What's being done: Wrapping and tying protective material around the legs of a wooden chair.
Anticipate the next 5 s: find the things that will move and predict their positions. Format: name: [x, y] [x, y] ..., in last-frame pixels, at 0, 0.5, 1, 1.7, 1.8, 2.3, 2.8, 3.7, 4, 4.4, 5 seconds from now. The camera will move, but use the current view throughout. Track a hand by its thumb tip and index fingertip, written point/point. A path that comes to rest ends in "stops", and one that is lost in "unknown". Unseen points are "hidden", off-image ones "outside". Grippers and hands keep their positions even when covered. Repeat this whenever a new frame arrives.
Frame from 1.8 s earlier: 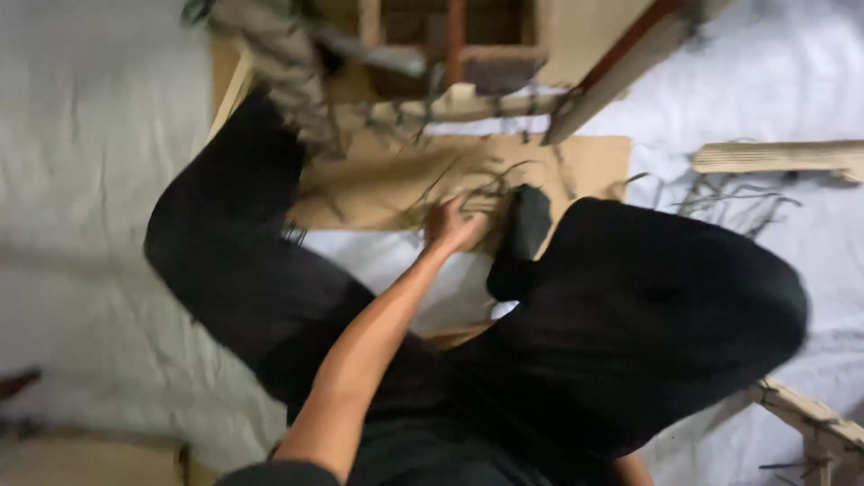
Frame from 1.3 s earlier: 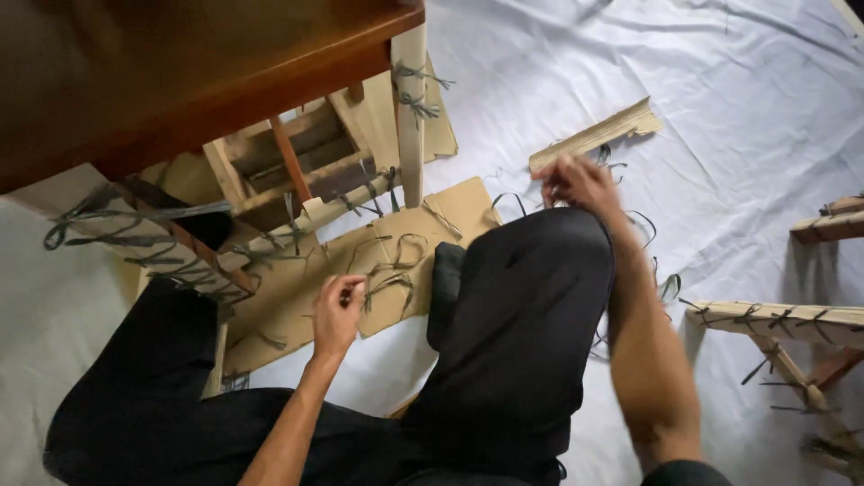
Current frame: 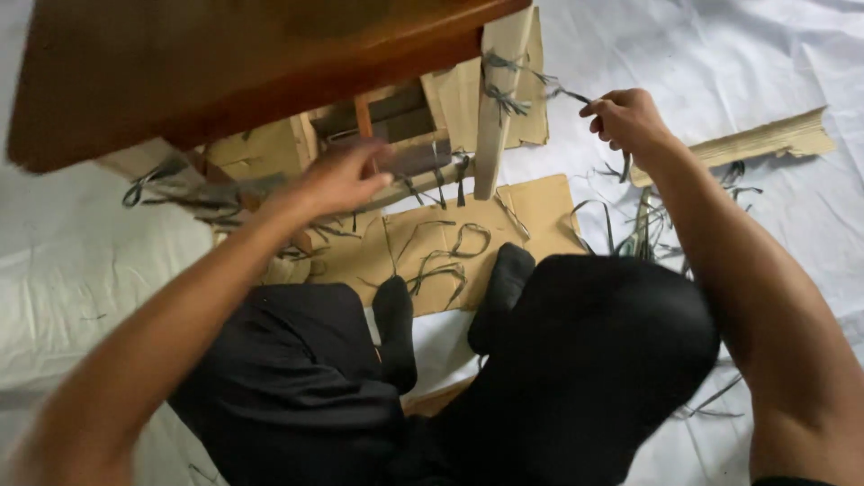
dark green raffia string: [572, 94] [552, 105] [534, 115] [480, 117] [478, 124] [479, 132] [503, 154] [506, 141] [519, 145] [508, 134] [507, 131]
left hand: [387, 180]/[387, 156] [460, 127]/[461, 115] [472, 111]/[471, 116] [461, 144]/[460, 146] [464, 148]/[460, 154] [462, 171]/[457, 179] [517, 187]/[509, 183] [499, 141]/[494, 138] [511, 144]/[501, 157] [488, 128]/[483, 138] [478, 123]/[477, 127]
right hand: [595, 111]/[582, 121] [508, 116]/[501, 113] [565, 129]/[548, 137] [519, 169]/[509, 157] [522, 174]/[504, 155] [522, 165]/[513, 149] [513, 155]/[513, 146] [519, 165]/[509, 150] [514, 161]/[515, 151] [540, 135]/[542, 141] [520, 138]/[539, 127]

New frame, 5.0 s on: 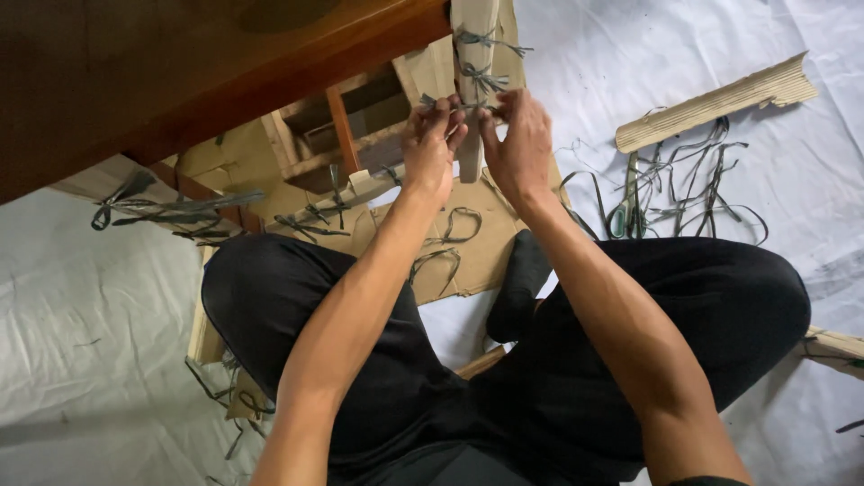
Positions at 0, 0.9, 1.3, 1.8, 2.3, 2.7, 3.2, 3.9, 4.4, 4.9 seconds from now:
dark green raffia string: [473, 108] [478, 106] [476, 117] [484, 118] [480, 108] [485, 107] [473, 116] [453, 112] stops
dark green raffia string: [462, 225] [462, 225] [462, 225] [462, 225] [462, 225] [462, 225] [462, 225] [455, 220] [475, 207] [500, 119]
left hand: [442, 103]/[442, 107] [465, 107]/[456, 110] [462, 108]/[468, 114] [467, 115]/[468, 119] [466, 116]/[464, 116] [473, 117]/[469, 104] [456, 106]/[451, 104] [409, 123]/[404, 108] [391, 126]/[387, 114] [410, 128]/[406, 118]
right hand: [486, 114]/[504, 100] [497, 102]/[494, 119] [465, 138]/[469, 149] [480, 127]/[476, 135] [483, 108]/[479, 127] [486, 109]/[479, 123] [496, 105]/[488, 120] [462, 247]/[453, 239] [486, 191]/[479, 192] [514, 102]/[507, 99]

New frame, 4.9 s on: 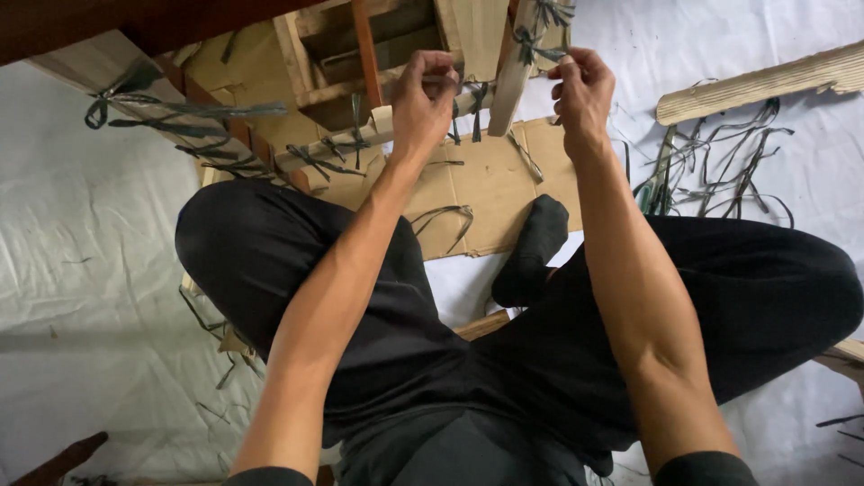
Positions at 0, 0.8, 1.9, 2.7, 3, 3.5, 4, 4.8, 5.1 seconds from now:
dark green raffia string: [556, 74] [496, 55] [489, 50] [479, 50] [382, 54] [448, 79] [447, 112] [487, 128] [519, 126]
left hand: [450, 75]/[447, 63] [493, 47]/[498, 45] [425, 48]/[447, 52] [391, 49]/[415, 32] [396, 54]/[421, 39] [400, 59]/[437, 49] [355, 51]/[417, 44] [418, 36]/[496, 36] [425, 30]/[499, 33]
right hand: [565, 60]/[558, 56] [538, 68]/[526, 56] [554, 94]/[547, 98] [558, 88]/[547, 98] [543, 100]/[551, 100] [487, 70]/[483, 83] [465, 118]/[473, 121] [514, 129]/[547, 110] [605, 100]/[606, 108]

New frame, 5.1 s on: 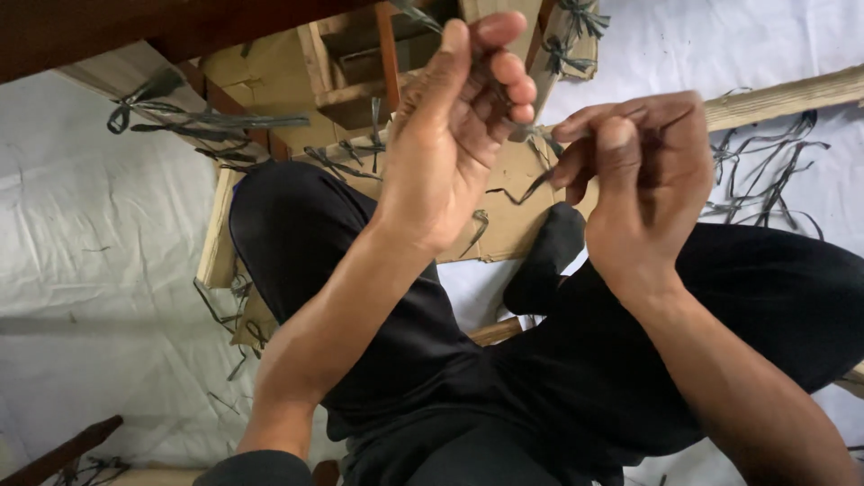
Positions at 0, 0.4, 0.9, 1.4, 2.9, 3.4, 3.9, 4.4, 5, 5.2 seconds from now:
dark green raffia string: [535, 138] [552, 116] [552, 107] [581, 137] [612, 172] [525, 224] [536, 150] [589, 37] [512, 86] [507, 83]
left hand: [447, 42]/[517, 47] [407, 30]/[467, 34] [383, 37]/[434, 47] [534, 121]/[558, 127] [543, 198]/[533, 236] [487, 154]/[517, 198] [401, 71]/[422, 106] [495, 22]/[494, 17] [516, 72]/[503, 80] [505, 78]/[496, 88]
right hand: [619, 115]/[619, 122] [673, 96]/[663, 123] [707, 108]/[694, 125] [711, 94]/[712, 104] [785, 73]/[767, 99] [643, 113]/[597, 107] [608, 164]/[604, 175] [632, 45]/[626, 55] [567, 100]/[560, 98] [559, 108]/[557, 112]

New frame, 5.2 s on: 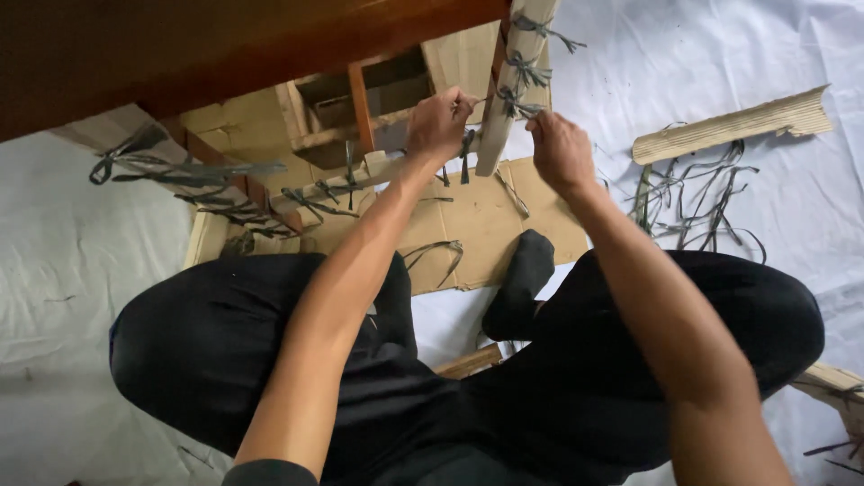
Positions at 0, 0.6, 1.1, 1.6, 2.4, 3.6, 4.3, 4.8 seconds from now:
dark green raffia string: [481, 103] [482, 128] [483, 111] [490, 127] [495, 113] [506, 109] [498, 115] [505, 112]
left hand: [478, 98]/[470, 108] [485, 116]/[483, 132] [486, 123]/[482, 146] [475, 130]/[475, 137] [477, 106]/[491, 104] [455, 106]/[457, 105] [455, 104]/[455, 105] [481, 103]/[476, 107]
right hand: [532, 124]/[531, 129] [487, 156]/[487, 146] [513, 126]/[507, 109] [517, 121]/[511, 111] [505, 136]/[498, 125] [545, 99]/[542, 109] [505, 121]/[517, 116] [528, 105]/[523, 121]

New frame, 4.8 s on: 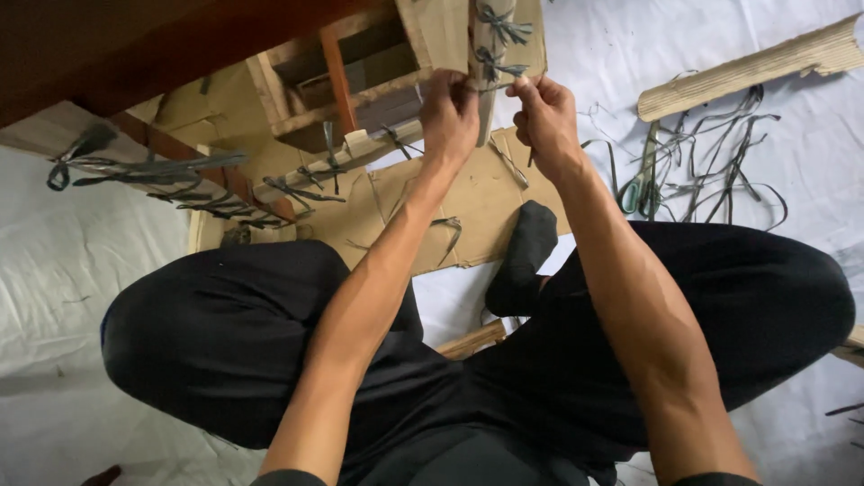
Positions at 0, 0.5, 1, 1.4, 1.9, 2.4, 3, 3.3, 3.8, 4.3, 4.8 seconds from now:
dark green raffia string: [494, 88] [498, 90] [493, 100] [497, 100] [501, 105] [488, 97] [491, 97] [486, 99] [482, 79] stops
dark green raffia string: [448, 225] [448, 225] [448, 225] [448, 225] [448, 225] [448, 225] [448, 225] [448, 225] [448, 225] [440, 213] [441, 208]
pale folded raffia string: [510, 162] [510, 162] [510, 162] [510, 162] [510, 162] [510, 162] [510, 162] [510, 162] [510, 162] [502, 147] [452, 220]
left hand: [469, 80]/[464, 84] [486, 91]/[483, 99] [481, 93]/[488, 94] [481, 95]/[488, 98] [480, 98]/[479, 96] [481, 98]/[473, 93] [485, 104]/[479, 94] [473, 93]/[466, 91] [454, 87]/[451, 79] [432, 217]/[426, 221] [431, 204]/[427, 200]
right hand: [519, 78]/[515, 96] [517, 88]/[509, 97] [489, 116]/[484, 125] [498, 107]/[495, 114] [495, 104]/[491, 109] [499, 105]/[489, 101] [500, 89]/[488, 104] [500, 88]/[486, 103] [569, 87]/[559, 94] [507, 176]/[509, 162] [449, 226]/[462, 196]

